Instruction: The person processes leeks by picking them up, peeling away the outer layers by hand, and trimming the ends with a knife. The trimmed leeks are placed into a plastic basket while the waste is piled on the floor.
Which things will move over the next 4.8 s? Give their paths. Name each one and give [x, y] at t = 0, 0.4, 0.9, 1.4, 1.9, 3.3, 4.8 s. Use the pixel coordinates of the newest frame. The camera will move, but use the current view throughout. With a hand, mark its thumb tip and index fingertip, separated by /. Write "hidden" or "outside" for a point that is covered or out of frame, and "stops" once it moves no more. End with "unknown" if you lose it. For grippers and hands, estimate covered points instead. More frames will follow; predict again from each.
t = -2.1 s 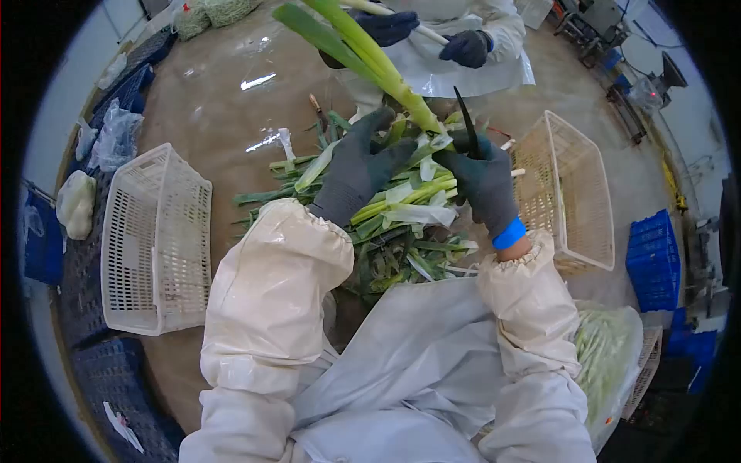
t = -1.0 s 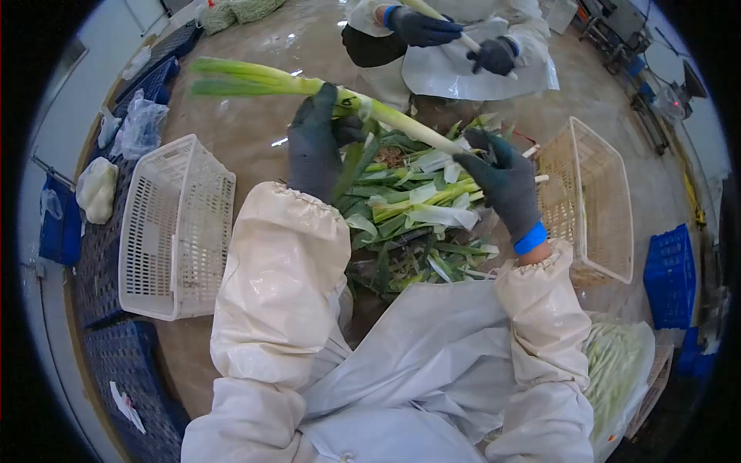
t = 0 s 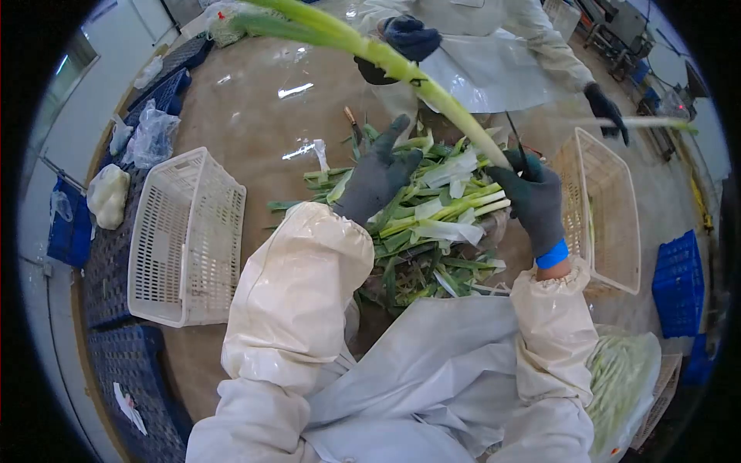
long leek with forked green leaves: [419, 81] [370, 124] [428, 166] [424, 170] [394, 169] [389, 176] [303, 162]
black-bladed knife: [520, 150] [483, 167] [462, 171] [437, 177] [453, 174] [426, 175] [604, 161]
left hand: [415, 157]/[408, 133] [338, 109]/[359, 109] [427, 153]/[432, 152] [417, 142]/[411, 142] [378, 124]/[379, 129] [377, 122]/[383, 143] [243, 114]/[260, 125]
right hand: [494, 170]/[499, 158] [466, 188]/[470, 171] [437, 194]/[445, 176] [438, 193]/[443, 186] [447, 187]/[455, 182] [417, 200]/[419, 180] [575, 159]/[577, 157]

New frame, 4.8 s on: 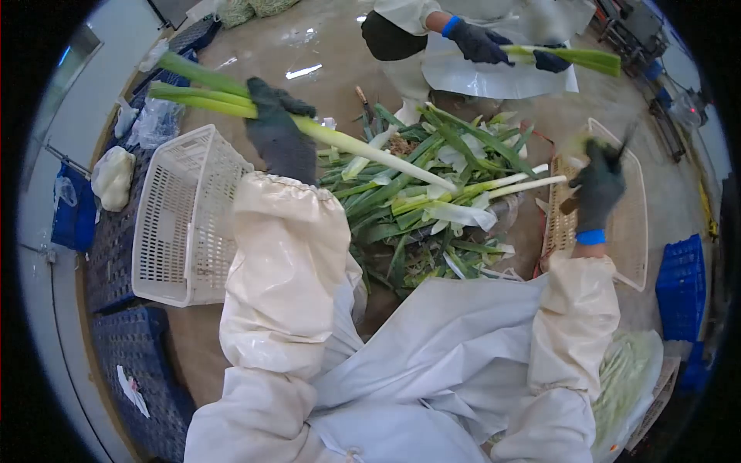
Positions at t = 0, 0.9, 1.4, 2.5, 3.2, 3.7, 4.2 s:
long leek with forked green leaves: [318, 133] [395, 134] [396, 125] [351, 132] [346, 131] [348, 110] [367, 101]
black-bladed knife: [621, 150] [458, 165] [476, 152] [589, 140] [492, 167] [490, 164] [489, 155]
left hand: [257, 84]/[274, 95] [389, 95]/[398, 111] [387, 92]/[408, 104] [283, 80]/[302, 96] [286, 79]/[310, 89] [305, 70]/[347, 78] [392, 95]/[408, 103]
right hand: [593, 146]/[593, 145] [444, 187]/[456, 172] [462, 169]/[461, 168] [570, 132]/[553, 130] [465, 184]/[470, 160] [469, 178]/[476, 161] [468, 175]/[469, 166]

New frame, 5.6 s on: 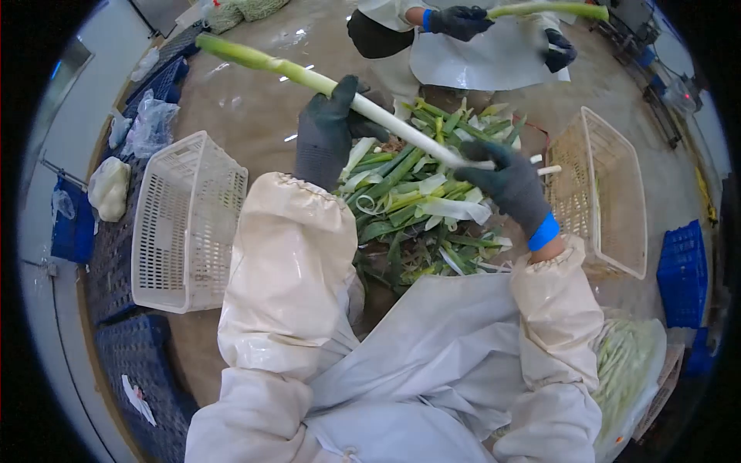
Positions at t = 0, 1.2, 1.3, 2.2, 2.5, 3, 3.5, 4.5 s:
long leek with forked green leaves: [351, 100] [366, 69] [366, 62] [410, 57] [365, 72] [424, 58] [366, 104] [349, 104]
black-bladed knife: [484, 153] [475, 144] [479, 144] [500, 139] [482, 143] [510, 130] [479, 156] [522, 131]
left hand: [351, 79]/[364, 88] [350, 84]/[350, 86] [339, 81]/[339, 82] [392, 99]/[392, 94] [407, 116]/[405, 117] [433, 250]/[452, 220] [359, 86]/[379, 79] [352, 87]/[364, 96]
right hand: [469, 170]/[471, 151] [459, 173]/[460, 159] [460, 172]/[461, 158] [478, 161]/[477, 148] [463, 169]/[465, 154] [487, 156]/[487, 145] [458, 185]/[452, 175] [492, 146]/[489, 140]

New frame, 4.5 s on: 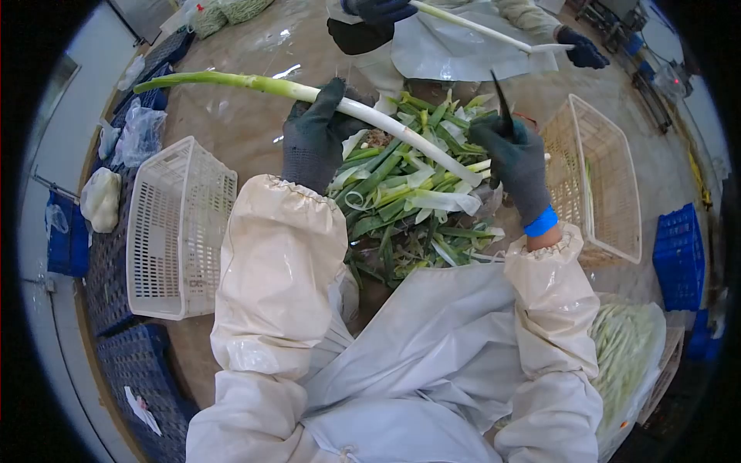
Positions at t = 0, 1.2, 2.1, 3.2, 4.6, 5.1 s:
long leek with forked green leaves: [330, 101] [440, 134] [423, 124] [441, 155] [424, 143] [450, 162]
black-bladed knife: [506, 118] [484, 119] [509, 111] [495, 116] [516, 109] [514, 112]
left hand: [332, 83]/[344, 92] [449, 170]/[443, 145] [445, 145]/[445, 144] [420, 128]/[448, 182] [443, 145]/[424, 133] [458, 167]/[450, 147]
right hand: [476, 134]/[473, 129] [447, 147]/[458, 121] [475, 129]/[475, 131] [449, 140]/[454, 134] [481, 119]/[491, 102] [480, 120]/[480, 119]

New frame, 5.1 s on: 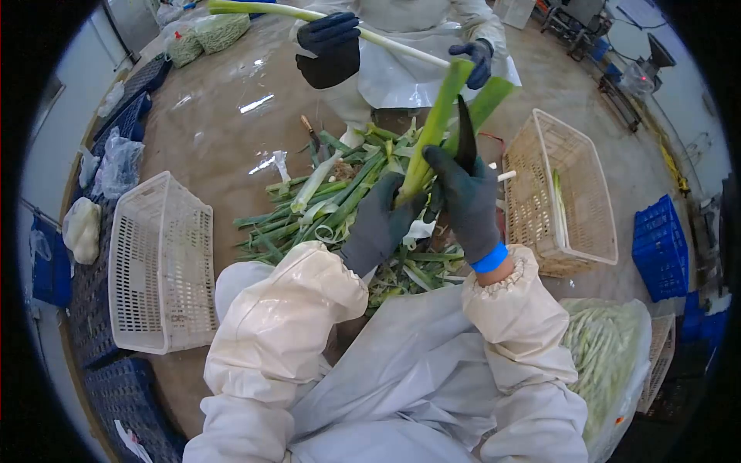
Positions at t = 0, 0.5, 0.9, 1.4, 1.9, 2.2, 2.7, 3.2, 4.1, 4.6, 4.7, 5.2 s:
long leek with forked green leaves: [408, 194] [397, 187] [404, 187] [352, 192] [307, 194] [331, 201] [327, 208] [310, 144] [290, 152] [322, 128] [320, 128] [350, 176]
black-bladed knife: [465, 141] [447, 148] [466, 143] [476, 141] [419, 159] [418, 170] [412, 170] [409, 170] [407, 189] [432, 154] [436, 153] [421, 166]
left hand: [416, 199]/[408, 179] [414, 191]/[409, 163] [413, 195]/[410, 164] [387, 146]/[384, 128] [380, 155]/[365, 127] [398, 177]/[388, 154] [396, 184]/[388, 161] [325, 132]/[327, 119] [242, 106]/[279, 110] [298, 123]/[307, 144] [273, 117]/[290, 128] [322, 152]/[319, 153]
right hand: [433, 152]/[433, 151] [421, 163]/[418, 159] [423, 156]/[429, 143] [445, 151]/[442, 141] [412, 177]/[411, 167] [412, 184]/[410, 178] [402, 188]/[406, 189] [395, 181]/[396, 187] [388, 197]/[393, 179] [424, 174]/[429, 156] [427, 173]/[433, 155] [423, 178]/[423, 162]

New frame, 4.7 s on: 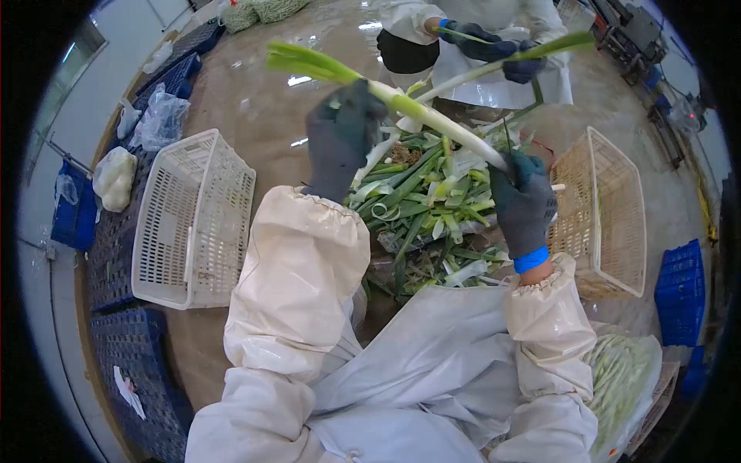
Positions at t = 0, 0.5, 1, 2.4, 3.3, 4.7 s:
long leek with forked green leaves: [405, 105] [424, 159] [428, 101] [647, 181] hidden hidden
black-bladed knife: [511, 153] [496, 163] [521, 149] [650, 272] [527, 190] [551, 130]
leek with broad fanned leaves: [527, 199] [527, 199] [527, 199] [527, 199] [506, 197] [529, 138]
left hand: [362, 85]/[375, 100] [399, 130]/[394, 131] [375, 89]/[384, 100] [421, 127]/[421, 112] [412, 120]/[411, 118] [455, 168]/[455, 167]
right hand: [499, 171]/[508, 154] [496, 175]/[499, 159] [497, 172]/[501, 162] [631, 265]/[631, 262] [539, 205]/[539, 205] [530, 162]/[540, 147]

